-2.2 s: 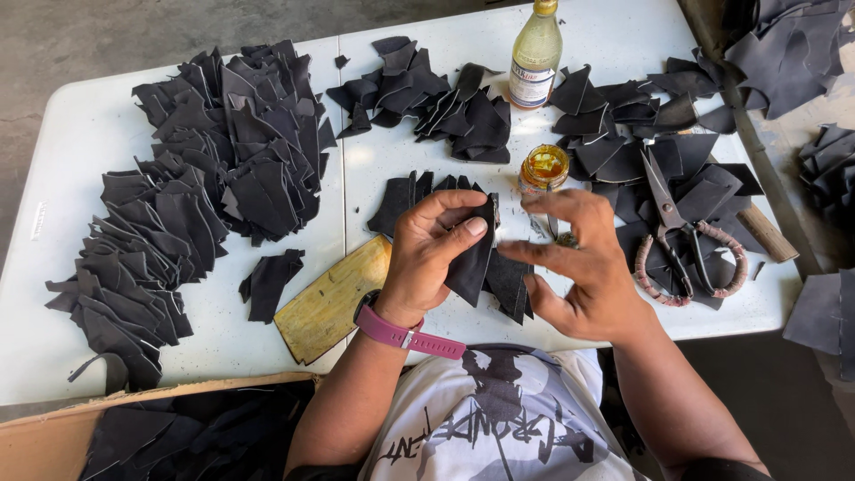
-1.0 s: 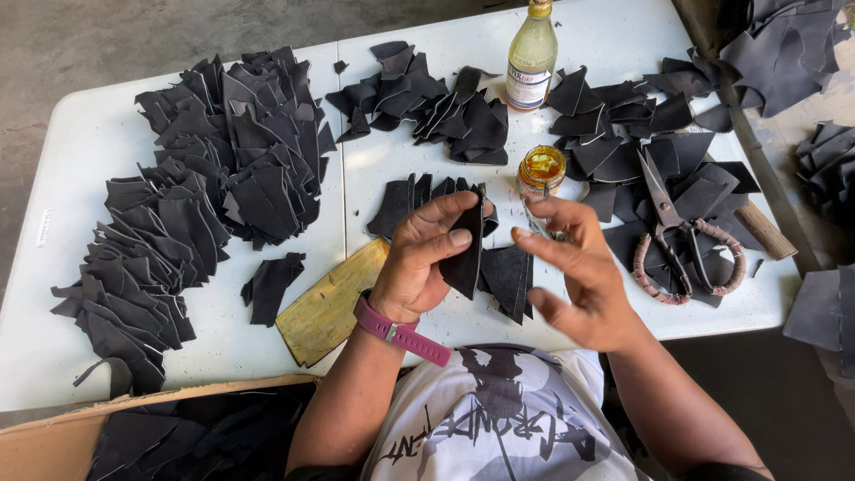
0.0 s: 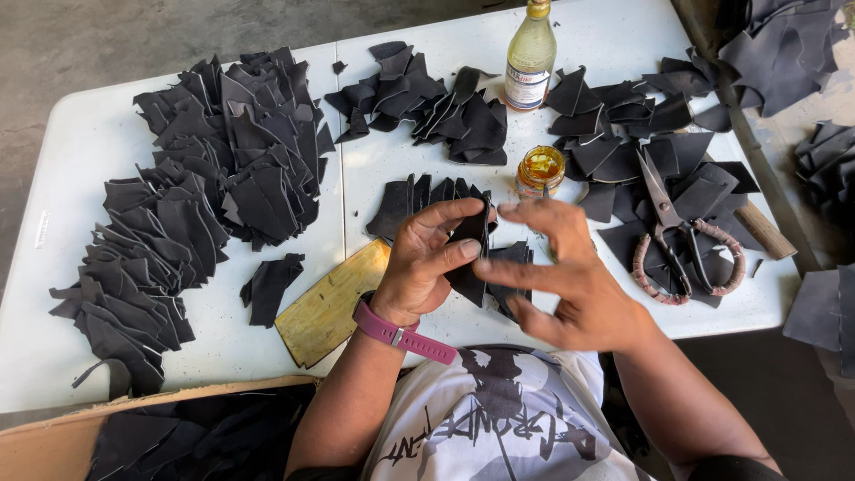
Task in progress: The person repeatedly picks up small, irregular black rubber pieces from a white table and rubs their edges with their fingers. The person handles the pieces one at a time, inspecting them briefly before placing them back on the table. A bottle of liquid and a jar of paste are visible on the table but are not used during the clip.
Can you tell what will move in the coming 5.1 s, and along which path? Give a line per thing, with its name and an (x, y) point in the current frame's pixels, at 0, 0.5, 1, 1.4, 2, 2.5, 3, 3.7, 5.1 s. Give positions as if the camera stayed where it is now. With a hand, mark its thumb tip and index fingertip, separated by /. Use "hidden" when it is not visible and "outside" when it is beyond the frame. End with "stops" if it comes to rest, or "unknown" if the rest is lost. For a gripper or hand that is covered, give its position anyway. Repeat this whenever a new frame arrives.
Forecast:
black rubber piece: (470, 261) (463, 254) (472, 263) (463, 233) (454, 215) (454, 214) (459, 224) (469, 241) (502, 274)
left hand: (475, 248)/(477, 206) (465, 240)/(466, 207) (476, 257)/(480, 217) (468, 254)/(465, 201) (471, 248)/(455, 177) (469, 250)/(451, 167) (466, 258)/(458, 176) (472, 270)/(475, 197) (486, 287)/(501, 279)
right hand: (515, 303)/(485, 259) (525, 296)/(495, 265) (527, 256)/(502, 219) (521, 293)/(508, 220) (517, 289)/(486, 240) (526, 276)/(498, 245) (517, 313)/(492, 286) (527, 288)/(498, 254) (548, 212)/(607, 127)

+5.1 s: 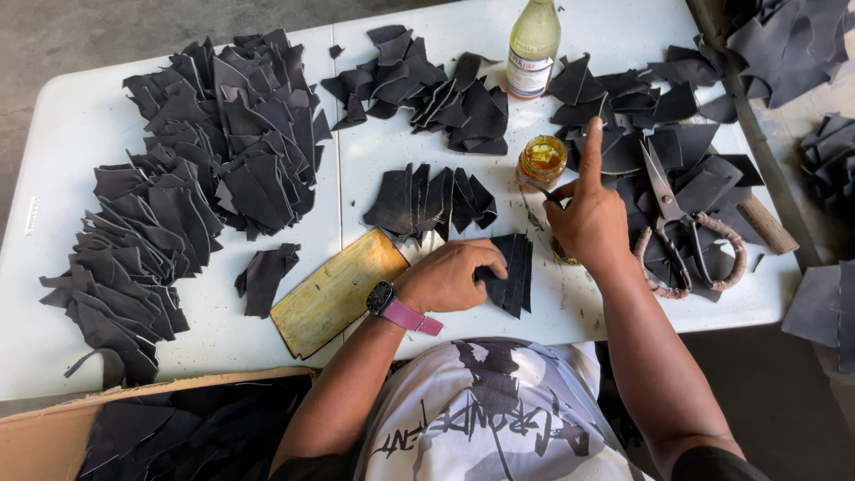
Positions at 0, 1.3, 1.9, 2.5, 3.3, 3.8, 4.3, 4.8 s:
black rubber piece: (486, 118) (448, 112) (448, 195) (457, 210) (480, 222) (485, 230) (485, 229) (480, 221)
left hand: (483, 284)/(499, 276) (414, 106)/(419, 107) (430, 205)/(404, 158) (439, 219)/(444, 187) (464, 254)/(470, 204) (463, 264)/(472, 214) (462, 261)/(475, 210) (463, 250)/(475, 200)
right hand: (548, 208)/(610, 122) (546, 206)/(545, 164) (530, 201)/(546, 171) (568, 211)/(562, 172) (599, 277)/(558, 202) (555, 274)/(545, 182) (526, 304)/(509, 245) (510, 317)/(481, 267)

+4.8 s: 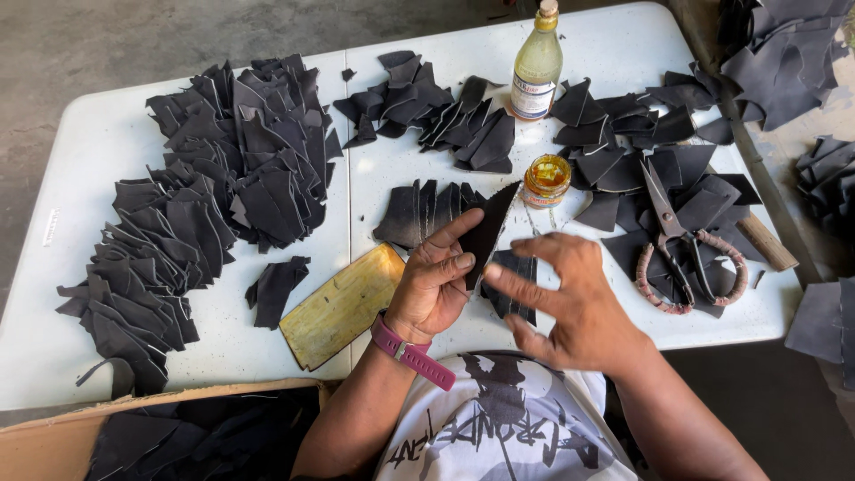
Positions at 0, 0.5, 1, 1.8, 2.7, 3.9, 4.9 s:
black rubber piece: (485, 232) (482, 223) (485, 241) (397, 215) stops
black rubber piece: hidden hidden hidden (485, 141) (488, 136) (480, 175) (552, 234)
left hand: (470, 259)/(480, 212) (467, 253)/(474, 208) (464, 272)/(476, 226) (371, 216)/(385, 204) (473, 159)/(468, 152) (460, 169)/(460, 131) (506, 231)/(517, 176)
right hand: (515, 323)/(488, 273) (504, 331)/(478, 298) (517, 257)/(519, 201) (588, 257)/(617, 198) (530, 211)/(541, 181) (550, 212)/(556, 158) (563, 253)/(555, 172)

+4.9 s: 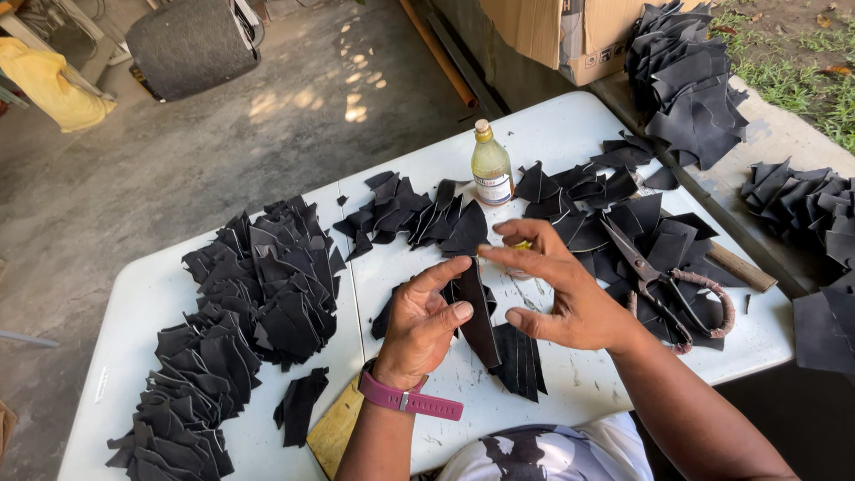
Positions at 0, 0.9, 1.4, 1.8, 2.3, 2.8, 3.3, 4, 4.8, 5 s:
black rubber piece: (476, 314) (471, 309) (455, 292) (452, 290) (449, 294) (476, 329) (456, 310) (494, 350) (487, 360) (487, 360)
left hand: (467, 312)/(466, 264) (456, 301)/(448, 259) (457, 317)/(441, 261) (455, 314)/(436, 255) (448, 313)/(436, 255) (471, 357)/(469, 294) (451, 324)/(419, 274) (475, 358)/(482, 351) (481, 241)/(461, 228) (486, 245)/(469, 240)
right hand: (511, 323)/(487, 258) (495, 366)/(497, 287) (507, 364)/(483, 308) (506, 370)/(488, 337) (505, 399)/(475, 351) (504, 333)/(489, 275) (546, 297)/(538, 241) (550, 290)/(546, 246) (530, 275)/(520, 253) (531, 276)/(524, 259)

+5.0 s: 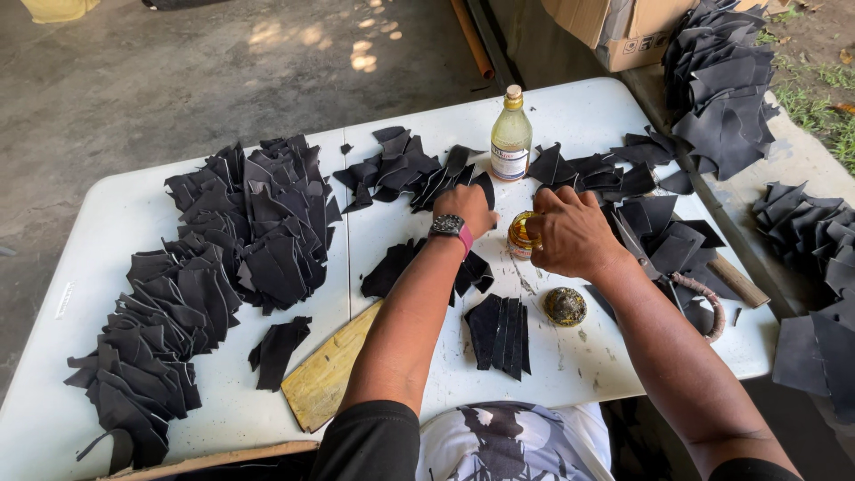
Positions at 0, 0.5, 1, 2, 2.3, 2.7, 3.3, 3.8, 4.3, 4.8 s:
black rubber piece: (481, 191) (480, 186) (476, 178) (473, 261) (470, 267) (467, 269) (473, 300) (473, 303) (470, 302) (467, 297)
left hand: (493, 219)/(475, 212) (498, 209)/(499, 216) (462, 154)/(461, 164) (395, 267)/(414, 209) (402, 291)/(416, 223) (404, 294)/(415, 224) (472, 318)/(477, 263) (468, 321)/(474, 268) (463, 318)/(471, 268) (462, 313)/(469, 260)
right hand: (538, 258)/(533, 239) (545, 257)/(534, 222) (566, 259)/(583, 205) (501, 296)/(534, 223) (496, 309)/(527, 234) (497, 313)/(528, 235) (533, 330)/(508, 254) (519, 322)/(510, 262) (509, 312)/(502, 258) (510, 321)/(495, 283)

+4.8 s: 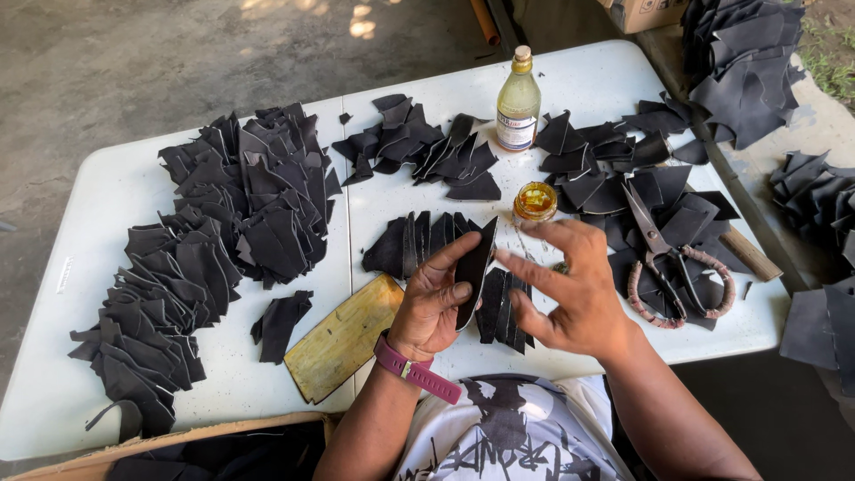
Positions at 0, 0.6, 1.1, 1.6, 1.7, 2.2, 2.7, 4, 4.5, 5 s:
black rubber piece: (474, 271) (468, 268) (465, 255) (457, 243) (452, 238) (446, 231) (445, 229) (462, 255) (453, 248) (452, 244)
left hand: (469, 288)/(476, 235) (468, 290)/(467, 242) (472, 276)/(469, 242) (472, 279)/(455, 225) (471, 275)/(453, 219) (471, 274)/(440, 208) (470, 272)/(439, 203) (466, 303)/(465, 230) (461, 292)/(453, 220) (455, 292)/(451, 218)
right hand: (518, 296)/(504, 257) (518, 306)/(514, 247) (545, 305)/(503, 235) (509, 329)/(486, 258) (506, 330)/(487, 261) (498, 327)/(484, 265) (500, 325)/(485, 268) (502, 313)/(495, 253) (499, 369)/(478, 326) (486, 354)/(474, 310)

